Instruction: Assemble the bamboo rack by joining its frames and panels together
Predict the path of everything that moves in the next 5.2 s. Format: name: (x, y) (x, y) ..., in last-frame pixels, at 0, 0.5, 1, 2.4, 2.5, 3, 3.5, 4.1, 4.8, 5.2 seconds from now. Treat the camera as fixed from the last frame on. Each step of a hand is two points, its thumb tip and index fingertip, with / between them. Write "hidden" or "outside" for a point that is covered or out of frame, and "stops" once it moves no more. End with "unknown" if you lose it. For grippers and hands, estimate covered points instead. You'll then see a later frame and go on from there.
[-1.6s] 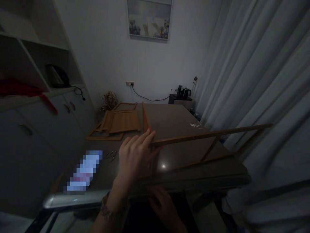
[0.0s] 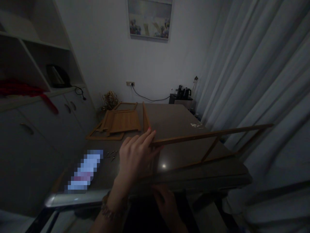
right hand: (156, 191)/(151, 189) (155, 192)/(150, 189) (155, 190)/(150, 188) (153, 195)/(147, 192) (153, 195)/(146, 193) (152, 195)/(148, 193) (155, 191)/(151, 182) (153, 193)/(150, 193) (156, 189)/(151, 181) (157, 191)/(157, 188)

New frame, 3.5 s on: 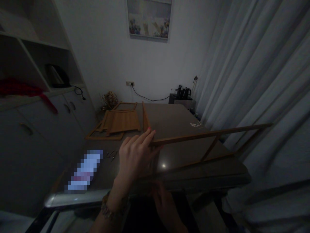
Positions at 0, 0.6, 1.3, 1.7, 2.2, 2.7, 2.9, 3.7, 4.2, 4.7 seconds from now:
right hand: (155, 190)/(151, 182) (152, 193)/(149, 193) (156, 189)/(151, 180) (156, 190)/(157, 187) (156, 189)/(153, 180) (149, 193)/(148, 189) (150, 194)/(148, 188) (159, 186)/(154, 178) (154, 192)/(148, 186) (153, 191)/(148, 180)

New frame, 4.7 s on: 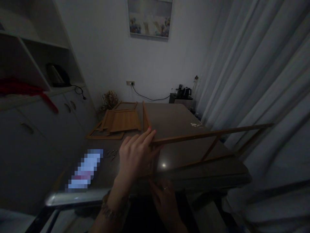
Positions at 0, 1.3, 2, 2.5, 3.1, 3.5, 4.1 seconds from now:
right hand: (153, 191)/(148, 180) (153, 195)/(148, 188) (157, 187)/(152, 180) (153, 191)/(149, 184) (154, 185)/(151, 180) (148, 194)/(146, 188) (154, 190)/(148, 182)

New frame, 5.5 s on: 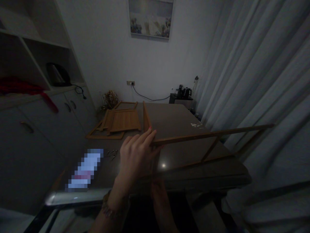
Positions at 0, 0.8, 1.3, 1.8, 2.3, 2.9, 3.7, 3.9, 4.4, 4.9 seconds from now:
right hand: (154, 184)/(153, 182) (154, 186)/(151, 180) (155, 185)/(151, 181) (156, 183)/(152, 182) (152, 186)/(152, 182) (160, 185)/(153, 184) (154, 186)/(155, 182) (153, 187)/(155, 183) (152, 189)/(149, 187) (150, 192)/(144, 186)

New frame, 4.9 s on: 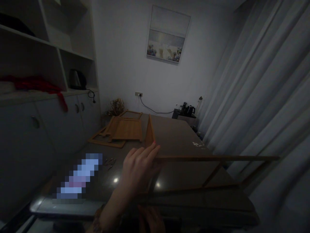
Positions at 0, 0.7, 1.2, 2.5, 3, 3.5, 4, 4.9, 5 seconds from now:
right hand: (142, 215)/(137, 206) (150, 217)/(144, 204) (142, 218)/(142, 208) (147, 211)/(148, 206) (150, 209)/(150, 202) (147, 212)/(147, 206) (144, 215)/(140, 209) (150, 218)/(147, 206) (150, 218)/(146, 207)

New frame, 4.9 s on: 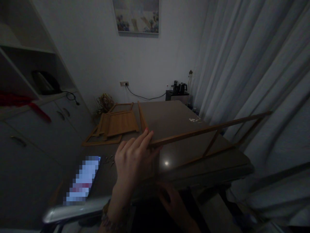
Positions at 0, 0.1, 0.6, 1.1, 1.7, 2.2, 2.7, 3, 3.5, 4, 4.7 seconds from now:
right hand: (161, 194)/(156, 185) (161, 194)/(155, 186) (159, 190)/(156, 186) (159, 192)/(157, 184) (157, 189)/(152, 192) (159, 189)/(152, 189) (159, 193)/(153, 186) (159, 192)/(155, 183) (162, 186)/(157, 182) (158, 190)/(159, 182) (161, 187)/(159, 180)

